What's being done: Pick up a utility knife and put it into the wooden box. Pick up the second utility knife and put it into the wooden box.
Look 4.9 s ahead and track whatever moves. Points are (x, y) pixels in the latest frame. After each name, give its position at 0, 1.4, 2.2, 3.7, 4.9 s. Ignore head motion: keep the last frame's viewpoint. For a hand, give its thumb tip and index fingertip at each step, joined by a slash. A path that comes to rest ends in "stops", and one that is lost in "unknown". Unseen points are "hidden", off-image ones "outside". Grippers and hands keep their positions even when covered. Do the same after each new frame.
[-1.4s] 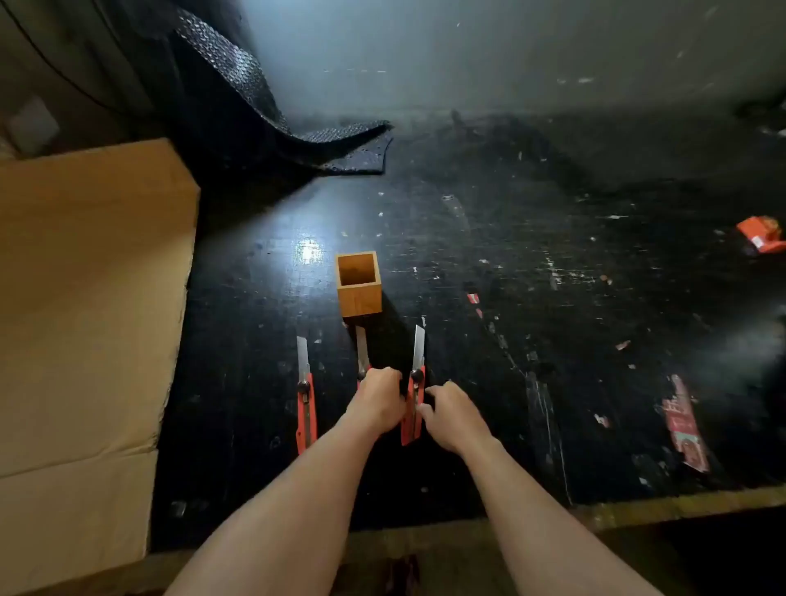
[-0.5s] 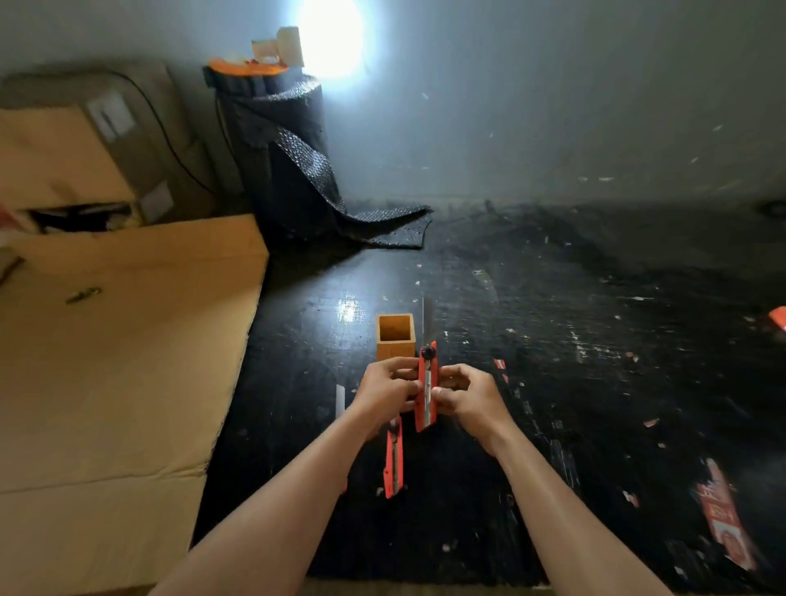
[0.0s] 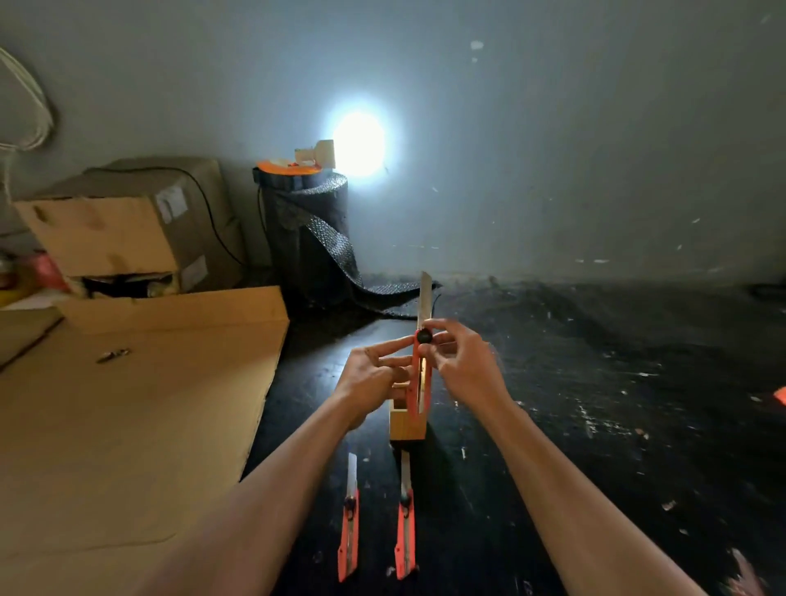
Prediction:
red utility knife: (421, 364) (419, 326) (417, 320) (413, 376) (415, 392)
left hand: (407, 379)/(418, 344) (410, 337)/(412, 304) (410, 327)/(409, 296) (412, 402)/(391, 377) (396, 471)/(390, 455)
right hand: (423, 347)/(422, 327) (412, 356)/(420, 335) (416, 352)/(416, 334) (411, 367)/(416, 366) (424, 457)/(424, 445)

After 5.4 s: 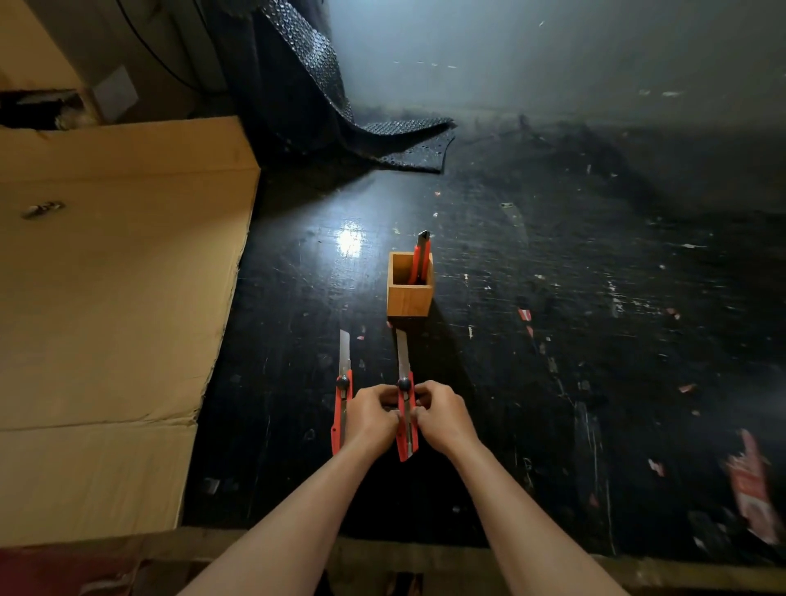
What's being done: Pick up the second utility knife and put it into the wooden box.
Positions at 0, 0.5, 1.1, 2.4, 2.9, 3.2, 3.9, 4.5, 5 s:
red utility knife: (405, 403) (417, 362) (433, 230) (452, 191) (446, 191) (445, 194) (427, 229) (405, 246) (399, 260)
left hand: (404, 410)/(408, 390) (412, 371)/(413, 345) (422, 249)/(427, 197) (432, 206)/(436, 147) (428, 201)/(430, 145) (425, 210)/(431, 152) (399, 249)/(409, 218) (404, 278)/(380, 247) (398, 282)/(392, 256)
right hand: (407, 407)/(406, 390) (427, 367)/(424, 347) (444, 213)/(448, 163) (443, 251)/(453, 230) (440, 252)/(444, 213) (438, 253)/(445, 233) (431, 203)/(436, 195) (409, 232)/(411, 226) (408, 241)/(408, 238)

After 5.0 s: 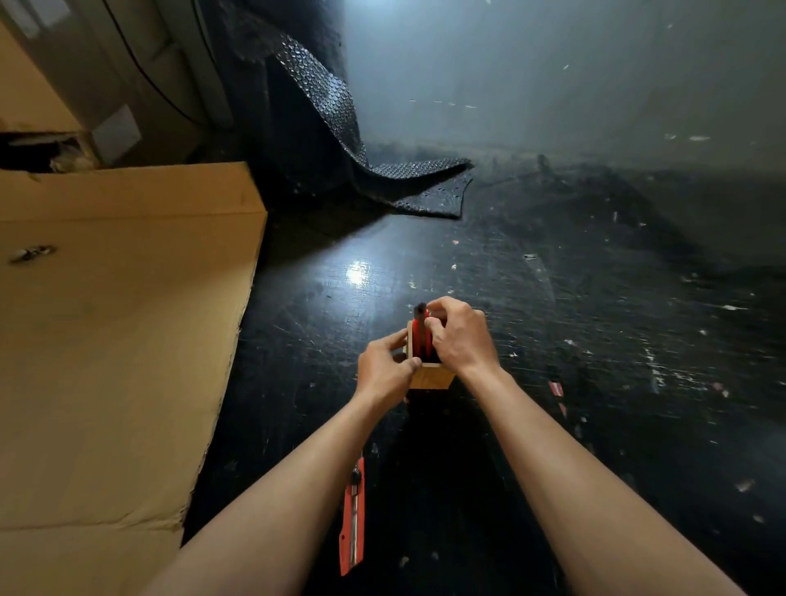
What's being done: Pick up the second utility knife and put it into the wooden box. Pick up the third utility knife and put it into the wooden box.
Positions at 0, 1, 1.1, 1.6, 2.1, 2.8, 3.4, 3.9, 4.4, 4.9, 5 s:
red utility knife: (354, 509) (354, 502) (354, 506) (392, 454) (477, 371) (509, 352) (507, 359) (514, 354) (515, 352) (482, 353) (481, 355)
left hand: (419, 360)/(411, 327) (354, 524)/(348, 497) (358, 527)/(355, 502) (384, 474)/(388, 443) (450, 411)/(468, 353) (483, 403)/(500, 339) (483, 393)/(492, 331) (491, 386)/(495, 318) (489, 385)/(494, 313) (456, 383)/(465, 324) (457, 384)/(467, 329)
right hand: (431, 315)/(430, 309) (362, 523)/(359, 505) (354, 527)/(354, 510) (396, 479)/(396, 459) (496, 374)/(504, 320) (521, 406)/(515, 361) (517, 452)/(510, 396) (514, 452)/(519, 402) (500, 446)/(520, 394) (492, 400)/(510, 355) (496, 370)/(512, 315)

